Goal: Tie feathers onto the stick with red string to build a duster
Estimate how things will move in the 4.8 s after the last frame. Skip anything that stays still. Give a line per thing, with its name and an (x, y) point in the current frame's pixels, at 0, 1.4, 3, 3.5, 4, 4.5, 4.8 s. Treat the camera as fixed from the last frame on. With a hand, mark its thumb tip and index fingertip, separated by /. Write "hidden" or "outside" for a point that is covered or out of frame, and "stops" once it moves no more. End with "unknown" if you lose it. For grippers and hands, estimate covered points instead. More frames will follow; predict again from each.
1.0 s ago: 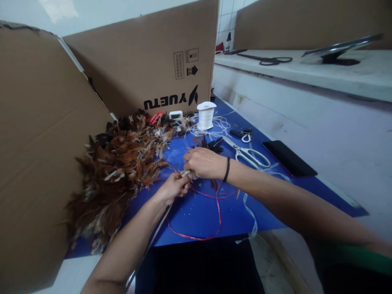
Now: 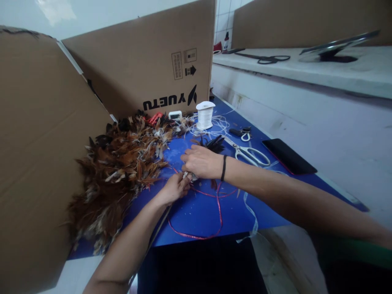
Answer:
stick with brown and black feathers: (196, 165) (191, 161) (193, 163) (192, 165) (192, 165) (190, 163) (185, 160)
left hand: (195, 174)/(187, 181) (190, 173)/(183, 183) (187, 173)/(187, 182) (185, 175)/(194, 184) (184, 175)/(193, 181) (189, 178)/(191, 185) (189, 173)/(184, 182)
right hand: (187, 172)/(190, 172) (177, 166)/(174, 170) (181, 166)/(172, 169) (180, 169)/(168, 170) (180, 172)/(165, 169) (180, 174)/(167, 173) (184, 170)/(172, 171)

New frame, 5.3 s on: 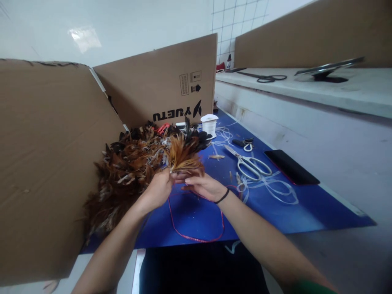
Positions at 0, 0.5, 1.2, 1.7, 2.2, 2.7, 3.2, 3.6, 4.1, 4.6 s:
stick with brown and black feathers: (181, 160) (151, 153) (140, 146) (139, 149) (148, 157) (165, 166) (172, 166) (176, 168) (178, 167) (179, 169)
small brown feather tuft: hidden hidden hidden (130, 208) (167, 180) (164, 173) hidden hidden hidden hidden
left hand: (178, 176)/(174, 181) (139, 166)/(140, 169) (129, 163)/(127, 164) (130, 165)/(129, 167) (142, 172)/(141, 174) (158, 181)/(160, 184) (163, 183)/(164, 183) (170, 181)/(169, 184) (174, 181)/(173, 185) (175, 183)/(173, 188)
right hand: (186, 182)/(180, 173) (176, 192)/(176, 193) (134, 220)/(129, 224) (138, 210)/(135, 211) (163, 178)/(165, 180) (168, 170)/(169, 173) (171, 171)/(172, 174) (175, 171)/(175, 175) (175, 174)/(176, 175) (177, 175)/(178, 177)

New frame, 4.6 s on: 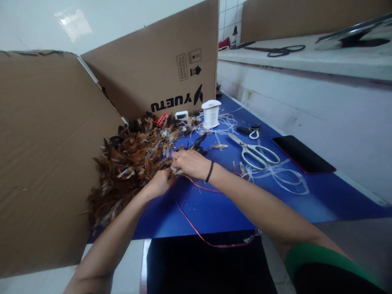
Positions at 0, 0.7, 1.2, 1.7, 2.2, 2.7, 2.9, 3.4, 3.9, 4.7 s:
stick with brown and black feathers: (179, 162) (179, 163) (181, 166) (183, 167) (177, 154) (182, 149) (182, 149) (166, 146) (169, 150) (171, 153)
red string: (228, 246) (228, 246) (228, 246) (228, 246) (228, 246) (228, 246) (228, 246) (228, 246) (230, 239) (230, 236)
left hand: (175, 176)/(173, 181) (179, 175)/(175, 182) (181, 177)/(178, 182) (182, 179)/(180, 185) (176, 167)/(172, 178) (183, 162)/(182, 169) (181, 159)/(182, 166) (169, 154)/(169, 159) (172, 157)/(172, 162) (175, 158)/(175, 163)
right hand: (176, 168)/(177, 170) (176, 170)/(176, 169) (180, 169)/(180, 171) (180, 170)/(180, 171) (199, 156)/(198, 160) (186, 162)/(183, 153) (191, 158)/(191, 156) (208, 191)/(210, 187) (210, 165)/(207, 164) (200, 167)/(198, 170)

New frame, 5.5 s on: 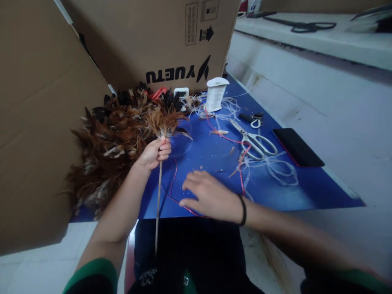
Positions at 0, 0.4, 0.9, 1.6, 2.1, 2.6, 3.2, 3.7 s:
stick with brown and black feathers: (164, 131) (166, 133) (170, 137) (176, 141) (179, 142) (171, 137) (173, 138) (179, 142)
red string: (239, 159) (233, 140) (228, 139) (230, 138) (205, 185) (221, 141) (216, 148) (224, 162)
left hand: (167, 137)/(167, 143) (170, 139)/(170, 145) (175, 144)/(175, 151) (180, 148)/(176, 155) (183, 149)/(175, 156) (176, 145)/(171, 152) (178, 146)/(173, 154) (180, 149)/(175, 156)
right hand: (181, 202)/(186, 192) (190, 183)/(190, 186) (199, 148)/(197, 145) (191, 155)/(193, 146) (197, 139)/(197, 144) (247, 129)/(247, 131) (188, 157)/(187, 158) (191, 147)/(191, 153)

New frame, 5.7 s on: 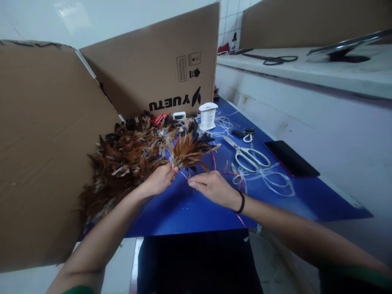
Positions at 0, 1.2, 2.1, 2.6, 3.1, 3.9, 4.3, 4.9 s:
stick with brown and black feathers: (181, 156) (179, 163) (191, 174) (186, 179) (178, 163) (161, 152) (172, 151) (180, 153)
red string: (216, 167) (216, 209) (221, 193) (239, 179) (208, 179) (203, 168) (214, 158) (217, 161)
left hand: (180, 169)/(174, 176) (178, 173)/(173, 181) (183, 180)/(182, 186) (178, 189)/(172, 196) (179, 168)/(173, 176) (165, 156)/(159, 163) (176, 154)/(170, 162) (184, 156)/(178, 164)
right hand: (190, 183)/(189, 188) (179, 180)/(179, 182) (183, 171)/(185, 173) unknown

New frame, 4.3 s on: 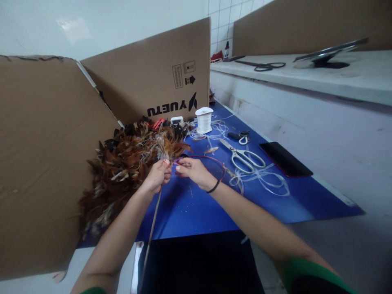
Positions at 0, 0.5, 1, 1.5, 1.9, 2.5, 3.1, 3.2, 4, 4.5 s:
stick with brown and black feathers: (170, 154) (178, 156) (167, 154) (166, 155) (169, 156) (173, 158) (176, 160) (176, 160) (179, 161) (182, 161)
red string: (209, 160) (213, 163) (194, 162) (216, 160) (214, 161) (212, 162) (213, 162) (213, 162) (216, 163) (219, 163)
left hand: (174, 158)/(167, 165) (181, 159)/(176, 167) (172, 158)/(167, 165) (170, 158)/(166, 166) unknown
right hand: (175, 168)/(176, 165) (182, 165)/(181, 167) (198, 163)/(197, 166) (195, 171)/(182, 162) (182, 167)/(180, 167) (180, 167)/(179, 168) (176, 173)/(179, 173) (175, 174)/(178, 173) (182, 170)/(181, 177) (183, 171)/(185, 175)

